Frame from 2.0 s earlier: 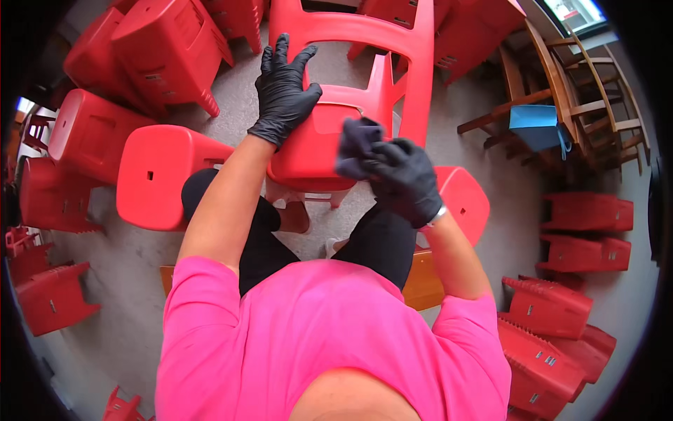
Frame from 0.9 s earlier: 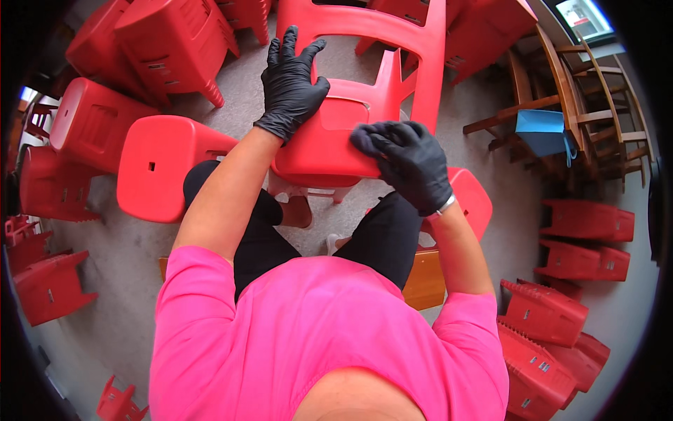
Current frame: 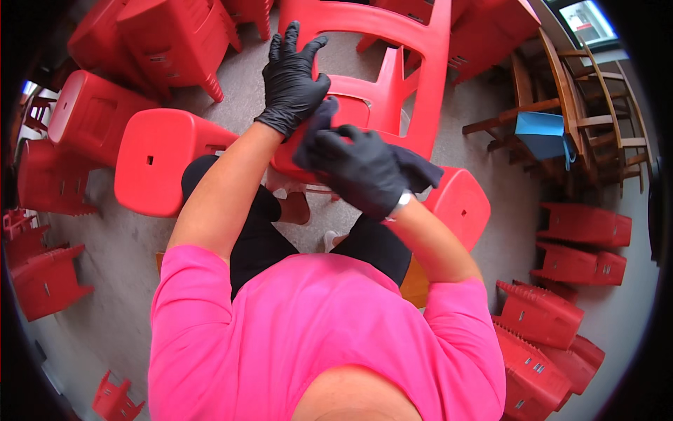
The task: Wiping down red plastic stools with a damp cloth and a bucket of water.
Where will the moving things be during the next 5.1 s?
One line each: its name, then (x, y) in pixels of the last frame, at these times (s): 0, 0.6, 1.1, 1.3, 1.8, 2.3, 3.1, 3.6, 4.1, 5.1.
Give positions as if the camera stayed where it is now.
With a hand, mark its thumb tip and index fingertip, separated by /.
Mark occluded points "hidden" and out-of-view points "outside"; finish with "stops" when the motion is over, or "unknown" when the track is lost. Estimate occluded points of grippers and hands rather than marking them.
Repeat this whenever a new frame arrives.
red plastic stool: (357, 84) (356, 82) (355, 82) (354, 84) (355, 81) (355, 82) (342, 79) (356, 87) (346, 87) (351, 85)
dark gray cloth: (334, 142) (389, 135) (357, 142) (402, 106) (414, 99) (404, 28) (412, 84) (422, 76) (414, 77) (409, 56)
left hand: (318, 74)/(323, 38) (319, 73)/(322, 37) (313, 75)/(316, 37) (311, 75)/(316, 41) (310, 77)/(314, 38) (315, 80)/(319, 38) (404, 129)/(390, 83) (393, 139)/(384, 108) (387, 139)/(386, 109) (392, 140)/(384, 112)
right hand: (328, 172)/(315, 159) (394, 155)/(382, 134) (365, 169)/(353, 156) (401, 116)/(393, 102) (410, 123)/(410, 110) (395, 34)/(389, 23) (425, 46)/(415, 39) (418, 85)/(420, 75) (402, 89)/(413, 84) (394, 41)/(410, 46)

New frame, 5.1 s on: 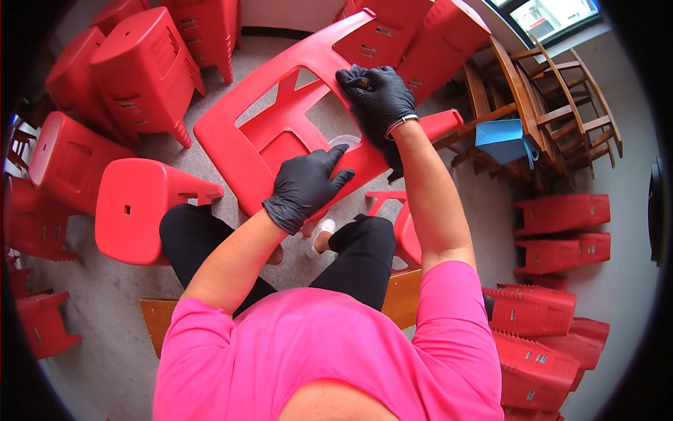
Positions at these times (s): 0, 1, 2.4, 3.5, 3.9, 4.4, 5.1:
red plastic stool: (307, 126) (304, 125) (306, 123) (317, 126) (322, 137) (337, 160) (336, 142)
dark gray cloth: (360, 91) (359, 78) (347, 74) (378, 129) (421, 114) (452, 93) (435, 59)
left hand: (350, 174)/(340, 149) (354, 176)/(347, 147) (348, 173)/(340, 151) (336, 171)/(324, 147) (327, 160)/(317, 138) (292, 97)/(295, 98) (314, 111)/(301, 63)
right hand: (344, 79)/(361, 80) (358, 96)/(361, 75) (342, 69)/(347, 58) (379, 142)/(384, 119) (419, 120)/(410, 101) (441, 110)/(441, 83) (422, 68)/(412, 48)

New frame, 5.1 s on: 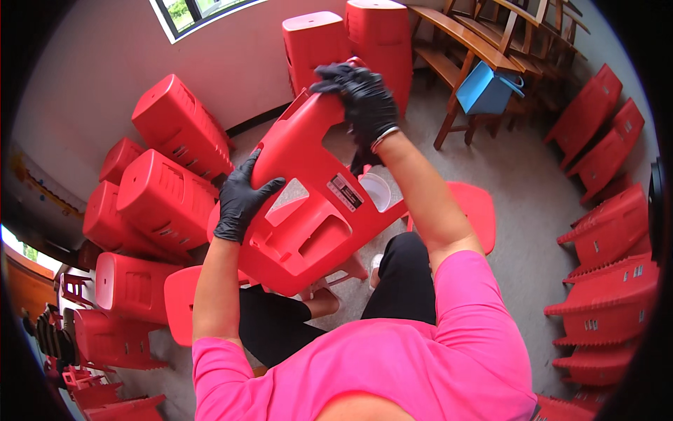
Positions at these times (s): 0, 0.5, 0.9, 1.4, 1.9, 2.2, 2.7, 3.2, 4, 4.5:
red plastic stool: (310, 195) (304, 190) (304, 192) (305, 192) (307, 192) (311, 191) (308, 191) (298, 183) (294, 194) (301, 186)
dark gray cloth: (339, 82) (338, 97) (339, 109) (340, 107) (344, 106) (356, 92) (331, 115) (322, 156) (301, 177) (336, 97)
left hand: (281, 182)/(256, 152) (275, 178)/(252, 150) (279, 180)/(254, 150) (279, 181)/(253, 152) (279, 182)/(254, 153) (283, 182)/(256, 152) (279, 175)/(255, 150) (305, 206)/(284, 176) (327, 219)/(309, 214) (340, 234)/(313, 232)
right hand: (336, 96)/(314, 89) (338, 112)/(336, 101) (337, 122)/(330, 107) (343, 119)/(333, 102) (348, 105)/(337, 92) (353, 105)/(344, 90) (334, 129)/(321, 115) (331, 171)/(315, 163) (312, 198)/(303, 190) (309, 115)/(309, 96)

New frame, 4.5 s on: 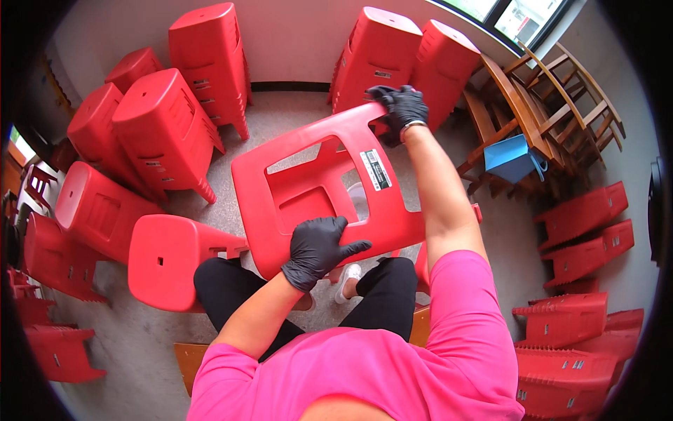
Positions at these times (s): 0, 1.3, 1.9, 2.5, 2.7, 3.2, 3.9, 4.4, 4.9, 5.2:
red plastic stool: (331, 184) (326, 193) (329, 192) (333, 189) (332, 190) (324, 191) (322, 186) (327, 198) (322, 191) (323, 191)
dark gray cloth: (385, 107) (232, 178) (383, 202) (373, 194) (372, 197) (415, 181) (377, 200) (353, 135) (292, 212) (247, 150)
left hand: (356, 246)/(326, 234) (350, 229)/(333, 201) (347, 231)/(323, 220) (335, 206)/(325, 193) (330, 211)/(323, 194) (337, 216)/(329, 201) (377, 223)/(390, 189) (363, 159)/(365, 141) (278, 235)/(284, 200) (237, 162)/(228, 142)
right hand: (352, 113)/(358, 94) (246, 192)/(223, 187) (358, 246)/(357, 212) (355, 224)/(356, 199) (353, 232)/(347, 210) (410, 189)/(412, 170) (390, 196)/(399, 198) (388, 188)/(395, 193) (396, 187)/(405, 192) (391, 183)/(398, 190)

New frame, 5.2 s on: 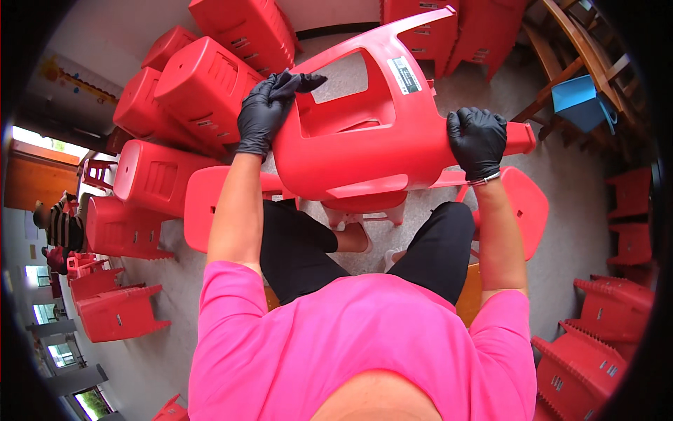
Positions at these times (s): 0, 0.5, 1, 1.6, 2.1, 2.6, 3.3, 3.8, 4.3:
red plastic stool: (379, 121) (375, 121) (378, 125) (384, 125) (378, 118) (382, 116) (397, 134) (384, 132) (392, 130)
dark gray cloth: (297, 84) (339, 157) (293, 97) (407, 133) (421, 139) (448, 126) (469, 30) (386, 34) (376, 51)
left hand: (286, 96)/(276, 79) (324, 163)/(325, 130) (288, 111)/(279, 92) (399, 139)/(400, 102) (356, 139)/(349, 128) (359, 132)/(344, 127) (348, 67)/(340, 65) (370, 96)/(343, 55) (369, 103)/(345, 56)
right hand: (455, 115)/(464, 124) (459, 119)/(469, 127) (458, 115)/(467, 123) (399, 169)/(418, 121) (433, 157)/(446, 136) (418, 163)/(422, 144) (469, 54)/(461, 27) (433, 44)/(420, 29) (401, 68)/(402, 55)

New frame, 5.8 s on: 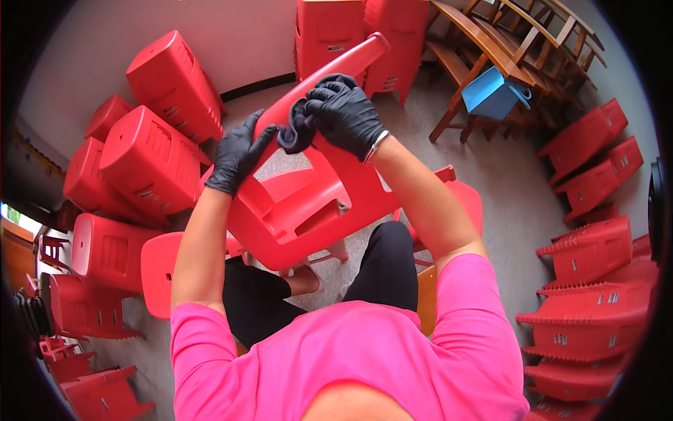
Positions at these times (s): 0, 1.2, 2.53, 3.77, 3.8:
red plastic stool: (313, 174) (296, 169) (295, 170) (298, 168) (302, 165)
dark gray cloth: (305, 121) (321, 142) (327, 123) hidden hidden
left hand: (274, 130)/(258, 111) (332, 201)/(311, 199) (336, 200)/(314, 202) (318, 201)/(308, 191) (319, 199)/(308, 191)
right hand: (321, 114)/(317, 108) (349, 160)/(335, 154) (337, 137)/(322, 124) (253, 186)/(240, 169) (267, 183)/(253, 162)

